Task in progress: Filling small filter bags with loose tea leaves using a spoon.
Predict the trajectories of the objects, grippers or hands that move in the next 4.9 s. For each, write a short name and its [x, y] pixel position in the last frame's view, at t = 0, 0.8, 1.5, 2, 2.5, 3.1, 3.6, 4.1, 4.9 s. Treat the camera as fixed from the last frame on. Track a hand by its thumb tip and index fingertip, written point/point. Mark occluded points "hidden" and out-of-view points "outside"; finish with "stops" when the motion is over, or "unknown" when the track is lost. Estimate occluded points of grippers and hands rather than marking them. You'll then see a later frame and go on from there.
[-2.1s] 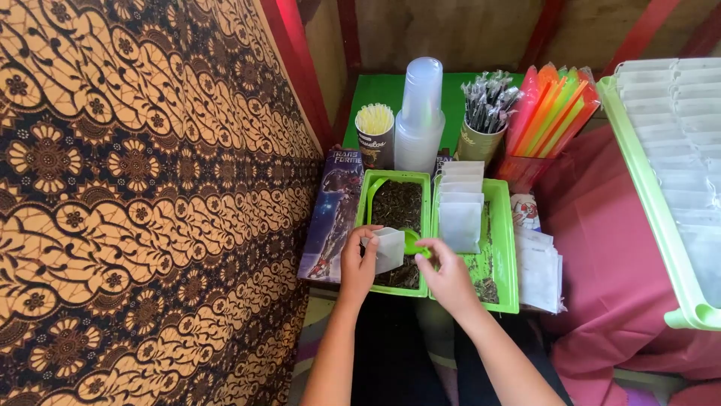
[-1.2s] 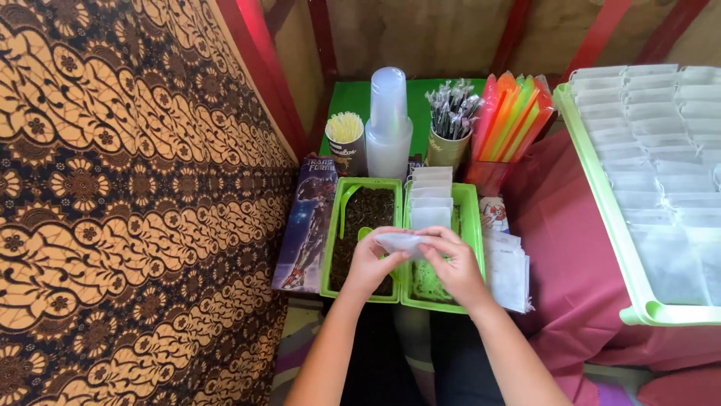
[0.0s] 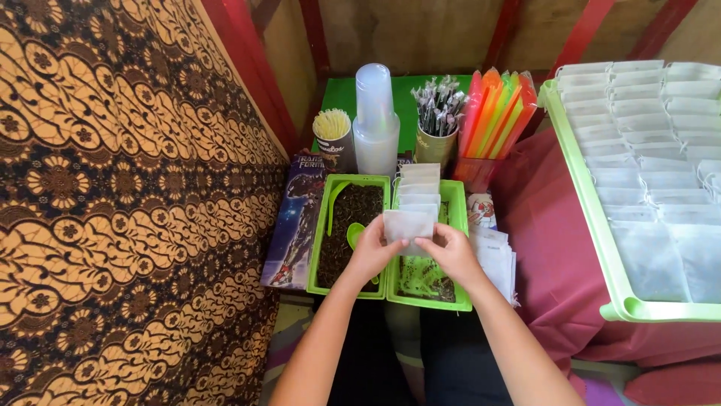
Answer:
left hand: [409, 242]/[400, 218] [396, 245]/[390, 224] [394, 245]/[387, 232] [392, 251]/[395, 248] stops
right hand: [413, 239]/[413, 231] [411, 243]/[416, 225] [422, 246]/[436, 206] [425, 245]/[427, 219] [428, 266]/[417, 242] [418, 265]/[408, 252] [486, 303]/[481, 290] [482, 303]/[474, 295] [483, 295]/[483, 298]

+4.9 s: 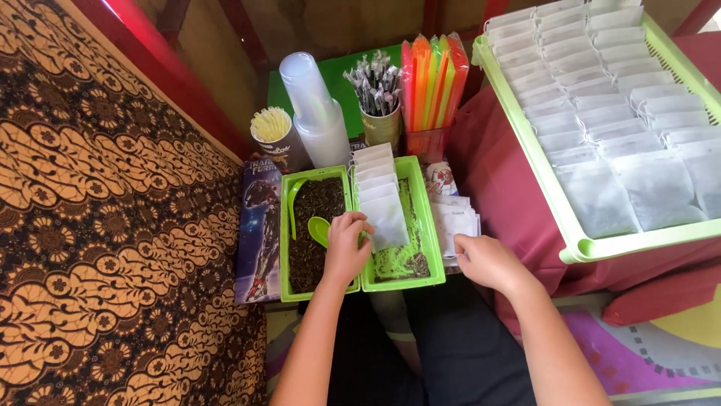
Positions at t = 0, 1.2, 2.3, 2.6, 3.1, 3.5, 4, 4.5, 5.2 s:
green plastic spoon: [321, 233] [321, 233] [321, 233] [321, 233] [321, 233] [327, 239] [332, 226] [328, 210] [328, 216]
white filter bag: [455, 228] [409, 224] [319, 250] [311, 258] [304, 252] [285, 262] [295, 259] [296, 257] [300, 254]
left hand: [363, 238]/[371, 237] [375, 237]/[359, 209] [310, 240]/[315, 240] [303, 244]/[296, 228] [345, 252]/[289, 239] [316, 261]/[273, 238] [330, 264]/[282, 236] [330, 256]/[281, 235] [333, 258]/[284, 233]
right hand: [460, 257]/[460, 259] [434, 225]/[410, 230] [330, 246]/[340, 246] [324, 242]/[335, 244] [304, 254]/[320, 255] [335, 248]/[337, 239] [353, 237]/[344, 224] [331, 214]/[323, 204] [329, 221]/[324, 214]

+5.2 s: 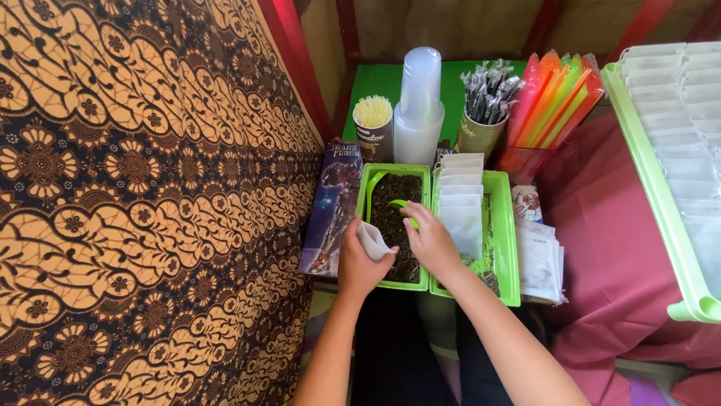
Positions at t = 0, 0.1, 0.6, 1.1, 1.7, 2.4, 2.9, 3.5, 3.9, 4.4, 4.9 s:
green plastic spoon: [406, 212] [407, 213] [409, 216] [410, 222] [420, 218] [414, 218] [408, 223] [389, 246] [392, 245] [430, 237] [412, 238]
left hand: [399, 254]/[358, 217] [398, 252]/[357, 217] [398, 252]/[359, 217] [395, 252]/[357, 216] [396, 246]/[355, 202] [396, 244]/[371, 199] [399, 246]/[372, 202] [392, 244]/[368, 207] [394, 244]/[368, 206] [384, 239]/[356, 213] [388, 245]/[356, 214]
right hand: [406, 218]/[400, 210] [408, 218]/[402, 212] [414, 225]/[407, 217] [415, 227]/[407, 221] [448, 217]/[434, 212] [437, 219]/[421, 213] [428, 224]/[411, 218] [391, 270]/[383, 255] [397, 279]/[391, 254] [441, 264]/[432, 248] [411, 259]/[407, 247]

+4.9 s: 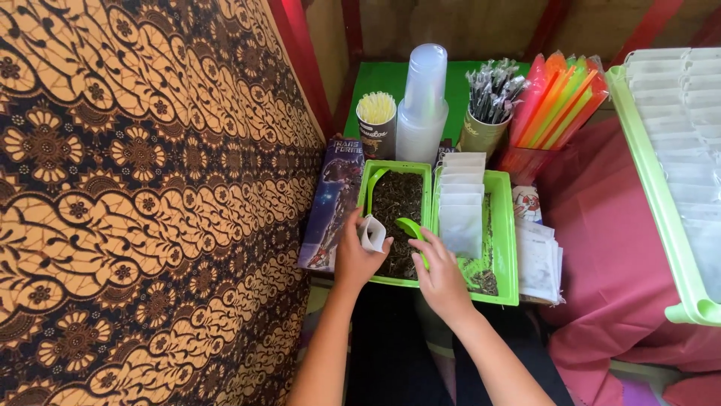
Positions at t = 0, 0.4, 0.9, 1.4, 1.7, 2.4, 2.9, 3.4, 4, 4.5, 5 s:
green plastic spoon: [415, 235] [409, 236] [411, 241] [418, 240] [415, 240] [419, 237] [396, 246] [389, 241] [424, 222] [416, 248] [408, 245]
left hand: [391, 241]/[359, 209] [397, 245]/[365, 210] [397, 249]/[368, 226] [392, 248]/[367, 227] [389, 248]/[363, 227] [391, 252]/[368, 226] [387, 255]/[372, 226] [392, 249]/[373, 224] [394, 251]/[368, 229] [393, 246]/[368, 225] [393, 244]/[369, 227]
right hand: [414, 255]/[409, 243] [406, 258]/[404, 250] [417, 250]/[412, 250] [449, 236]/[428, 241] [442, 237]/[423, 243] [454, 242]/[429, 245] [404, 261]/[395, 252] [403, 271]/[388, 253] [442, 243]/[429, 231] [420, 259]/[415, 254] [414, 253]/[409, 251]

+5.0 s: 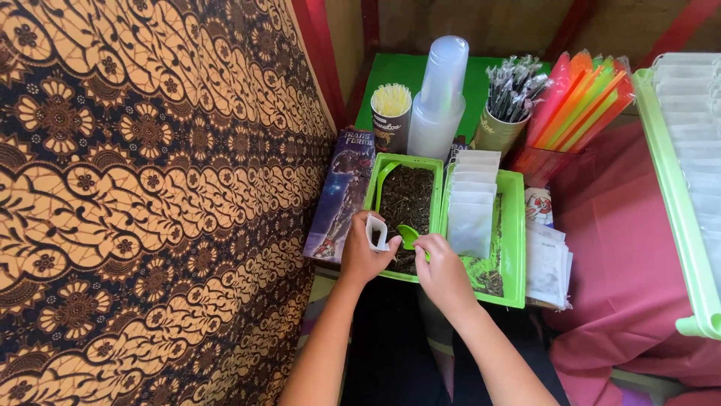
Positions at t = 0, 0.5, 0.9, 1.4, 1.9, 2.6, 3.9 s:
green plastic spoon: [412, 240] [425, 239] [428, 237] [431, 237] [425, 232] [401, 232] [436, 250]
white filter bag: [376, 233] [375, 234] [376, 233] [377, 233] [381, 234] [383, 237] [437, 226]
left hand: [397, 238]/[375, 219] [397, 239]/[374, 221] [397, 239]/[375, 220] [396, 241]/[373, 221] [399, 247]/[374, 219] [398, 248]/[377, 220] [444, 230]/[422, 212]
right hand: [419, 249]/[414, 247] [438, 241]/[429, 239] [451, 238]/[440, 234] [455, 235]/[443, 233] [454, 229]/[440, 232] [413, 255]/[401, 247] [450, 237]/[447, 237]

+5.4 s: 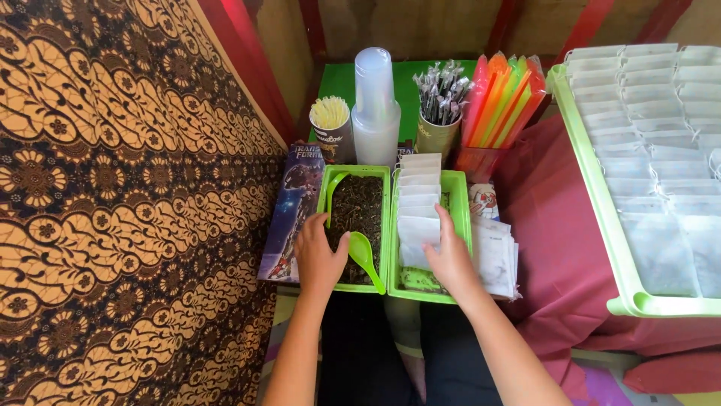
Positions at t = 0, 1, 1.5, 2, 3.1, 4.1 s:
left hand: [347, 233]/[328, 216] [350, 236]/[324, 217] [351, 237]/[324, 214] [429, 306]/[419, 286] [400, 288]/[397, 277] [490, 293]/[484, 286]
right hand: [423, 250]/[436, 206] [420, 260]/[419, 251] [416, 253]/[416, 240] [420, 238]/[440, 191] [501, 268]/[490, 252] [495, 285]/[488, 285]

